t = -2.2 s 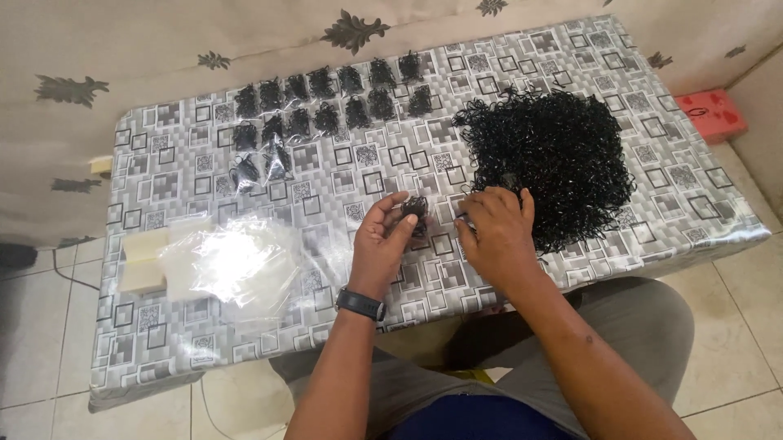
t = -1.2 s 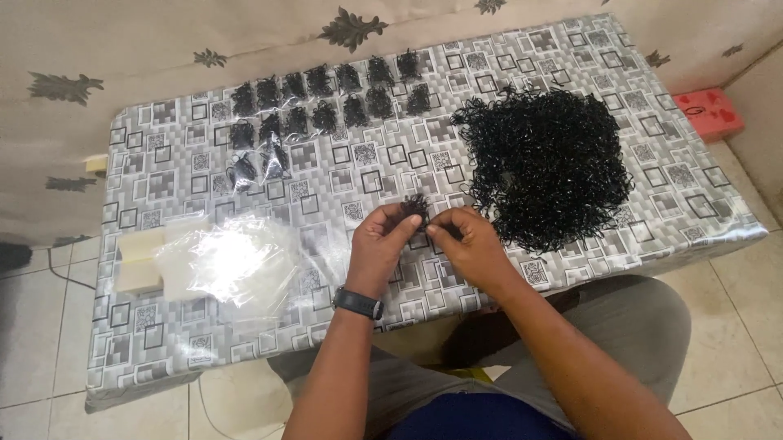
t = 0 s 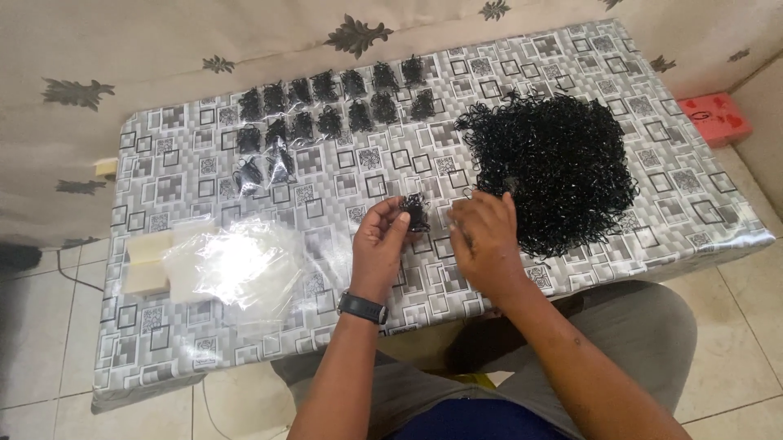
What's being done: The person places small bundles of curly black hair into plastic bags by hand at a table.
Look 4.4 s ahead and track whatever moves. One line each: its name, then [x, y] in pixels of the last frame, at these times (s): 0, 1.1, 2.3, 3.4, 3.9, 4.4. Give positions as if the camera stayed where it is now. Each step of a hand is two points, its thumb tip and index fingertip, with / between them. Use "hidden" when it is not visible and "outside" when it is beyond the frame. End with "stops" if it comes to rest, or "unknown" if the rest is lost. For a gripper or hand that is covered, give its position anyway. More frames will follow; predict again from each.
small plastic bag filled with black hair: [415, 213] [317, 169] [307, 164] stops
left hand: [407, 217]/[402, 198] [330, 174]/[315, 157] outside/[729, 432] [315, 204]/[285, 183] [384, 283]/[371, 257] [303, 290]/[299, 270]
right hand: [451, 225]/[447, 217] [438, 235]/[442, 219] [447, 241]/[446, 224] [437, 227]/[458, 198] [416, 244]/[427, 211] [442, 229]/[459, 204]

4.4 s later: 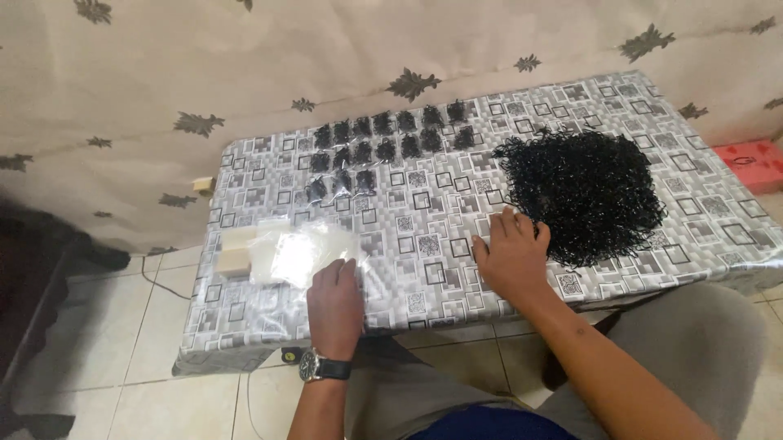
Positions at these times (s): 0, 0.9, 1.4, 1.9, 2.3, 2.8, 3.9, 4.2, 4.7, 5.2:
small clear plastic bag: hidden hidden hidden hidden hidden [568, 179] [578, 174] [577, 182] [571, 192] [591, 169]
left hand: [354, 281]/[352, 264] [395, 252]/[400, 239] [396, 243]/[394, 229] [395, 242]/[394, 228] [394, 240]/[393, 228] [394, 240]/[393, 228] [404, 252]/[384, 234] [427, 252]/[418, 235] [462, 230]/[448, 214] [494, 212]/[476, 194]
right hand: [477, 237]/[494, 218] [563, 197]/[568, 185] [534, 188]/[536, 169] [571, 175]/[568, 158] [550, 193]/[551, 188] [585, 171]/[580, 160] [599, 166]/[591, 162] [593, 170]/[594, 152] [588, 203]/[571, 188] [605, 167]/[606, 165]

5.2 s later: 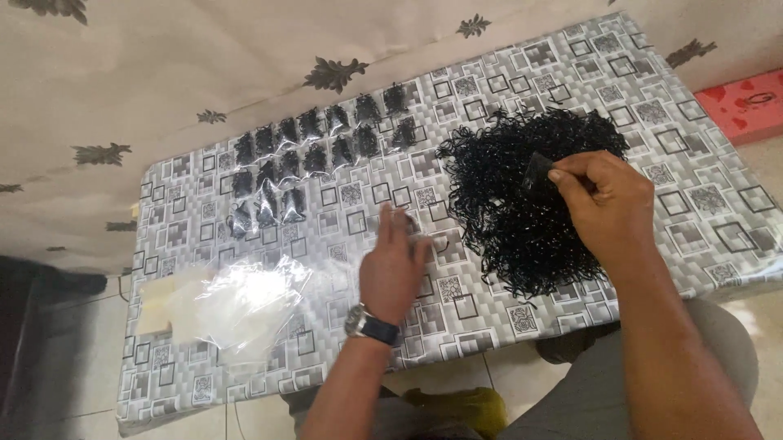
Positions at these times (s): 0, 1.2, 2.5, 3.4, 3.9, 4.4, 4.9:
small clear plastic bag: [538, 177] [534, 171] [516, 195] [509, 193] [506, 191] [499, 200] [485, 212]
left hand: [428, 237]/[407, 215] [487, 257]/[469, 218] [511, 183]/[516, 177] [496, 175]/[503, 166] [494, 175]/[498, 171] [340, 206]/[340, 192] [481, 214]/[487, 201]
right hand: [556, 174]/[556, 172] [550, 169]/[552, 168] [526, 190]/[529, 178] [523, 187]/[519, 187] [520, 187]/[519, 190] [505, 196]/[502, 189] [486, 215]/[484, 209]

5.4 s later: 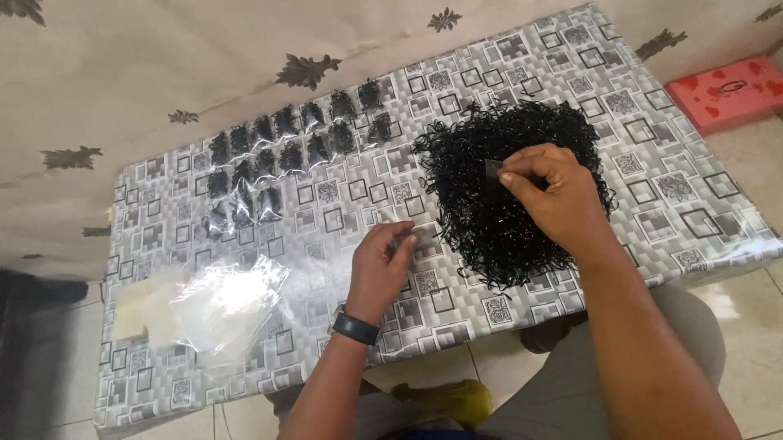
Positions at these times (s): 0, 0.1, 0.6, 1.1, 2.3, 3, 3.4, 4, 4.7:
small clear plastic bag: [494, 176] [498, 177] [452, 220] [201, 293] [393, 263] [388, 282] [387, 282] [381, 285] [368, 287]
left hand: [413, 238]/[415, 224] [413, 239]/[415, 224] [443, 237]/[433, 208] [204, 304]/[181, 285] [385, 244]/[388, 245] [387, 283]/[386, 277] [375, 276]/[379, 268] [365, 284]/[372, 282] [347, 280]/[346, 248]
right hand: [506, 176]/[503, 174] [505, 180]/[507, 181] [456, 214]/[447, 216] [415, 266]/[409, 244] [404, 268]/[403, 261] [386, 274]/[383, 275] [394, 271]/[393, 268] [393, 271]/[393, 275] [386, 282]/[386, 277]

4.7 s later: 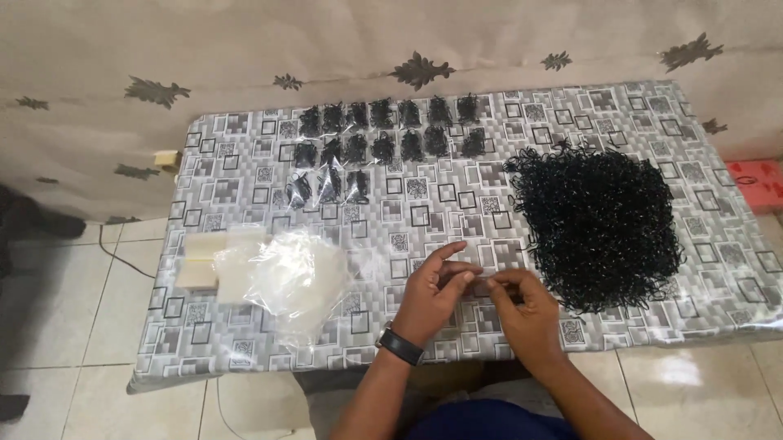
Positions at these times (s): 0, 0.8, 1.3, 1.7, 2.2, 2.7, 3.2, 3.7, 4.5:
small clear plastic bag: [480, 286] [485, 279] [485, 280] [485, 284] [498, 278] [471, 258] stops
small tuft of curly black hair: hidden hidden hidden hidden hidden hidden [516, 245] [503, 246] [475, 264]
left hand: [470, 275]/[468, 245] [466, 270]/[475, 245] [467, 267]/[482, 251] [471, 272]/[488, 260] [501, 295]/[506, 257] [488, 268]/[471, 233] [496, 273]/[477, 236] [498, 276]/[479, 238] [492, 272]/[471, 236]
right hand: [492, 285]/[492, 281] [492, 284]/[487, 275] [492, 292]/[476, 282] [485, 295]/[470, 287] [506, 294]/[486, 275] [563, 261]/[564, 254] [514, 246]/[514, 240] [511, 249]/[503, 241] [566, 236]/[562, 230]

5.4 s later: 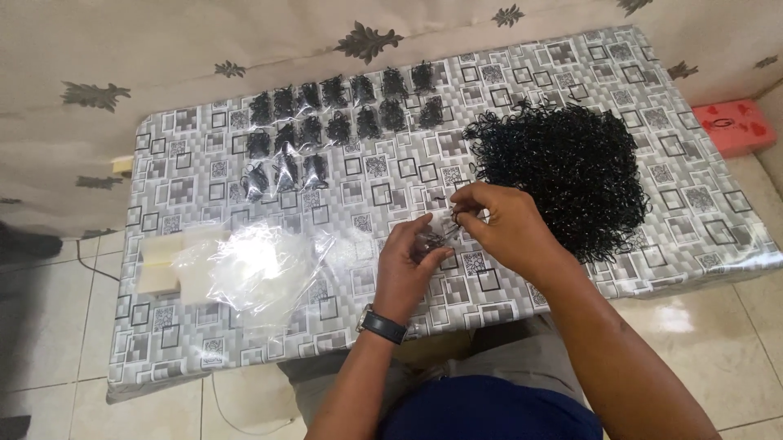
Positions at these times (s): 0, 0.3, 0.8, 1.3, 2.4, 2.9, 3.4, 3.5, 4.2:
small clear plastic bag: [432, 237] [431, 234] [424, 233] [426, 233] [402, 234] [406, 235] [410, 235] [410, 235] [417, 242]
small tuft of curly black hair: [429, 241] [426, 240] [422, 234] [427, 235] [402, 233] [406, 234] [410, 234] [410, 234] [417, 242]
left hand: [453, 251]/[431, 214] [452, 250]/[427, 214] [443, 244]/[419, 210] [443, 250]/[418, 209] [424, 241]/[399, 214] [430, 243]/[399, 210] [433, 241]/[405, 208] [431, 242]/[405, 209] [443, 253]/[413, 212]
right hand: [463, 219]/[452, 206] [458, 215]/[447, 203] [483, 216]/[477, 198] [468, 217]/[460, 197] [484, 211]/[491, 186] [507, 278]/[493, 249] [550, 280]/[568, 239] [533, 262]/[547, 224] [531, 200]/[531, 191]

